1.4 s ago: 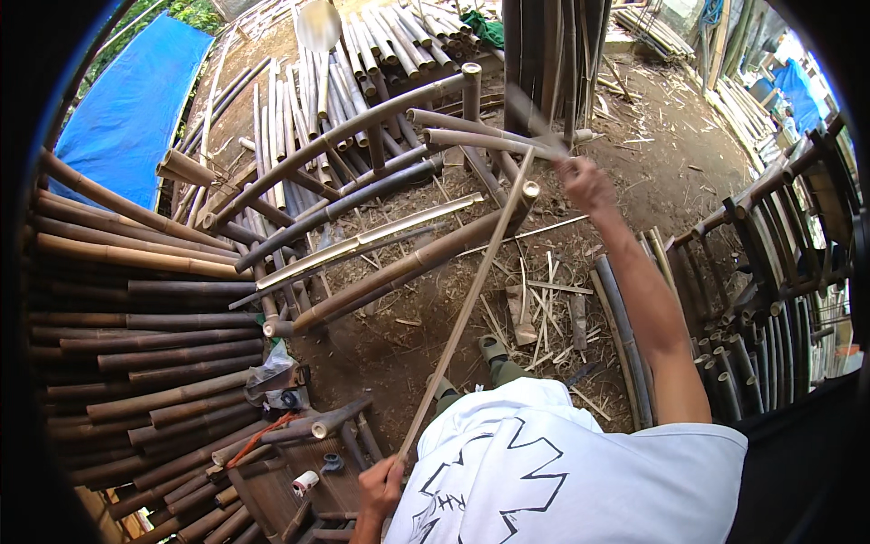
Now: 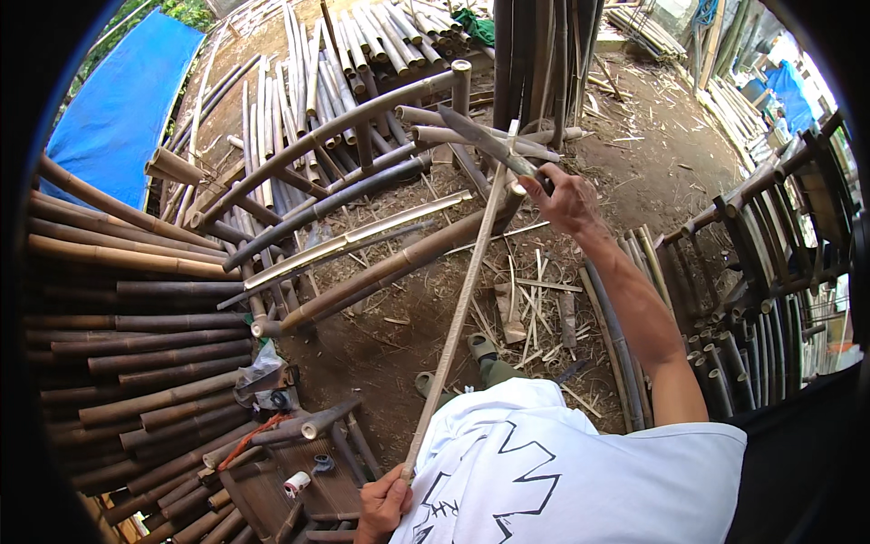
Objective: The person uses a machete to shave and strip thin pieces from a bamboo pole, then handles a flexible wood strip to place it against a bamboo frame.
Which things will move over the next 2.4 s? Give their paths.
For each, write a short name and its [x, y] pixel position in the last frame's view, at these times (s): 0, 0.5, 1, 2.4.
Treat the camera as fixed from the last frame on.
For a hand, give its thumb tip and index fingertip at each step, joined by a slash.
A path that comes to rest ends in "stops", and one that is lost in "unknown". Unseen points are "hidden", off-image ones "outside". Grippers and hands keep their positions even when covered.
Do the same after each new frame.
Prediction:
machete with dark handle: [498, 148] [448, 183] [401, 313] [407, 278]
long thin bamboo strip: [464, 299] [408, 268] [394, 262] [384, 264]
left hand: [402, 479]/[409, 463] [388, 392]/[402, 385] [394, 332]/[401, 313] [396, 341]/[396, 323]
right hand: [521, 179]/[539, 180] [478, 226]/[491, 223] [423, 328]/[447, 306] [435, 301]/[459, 285]

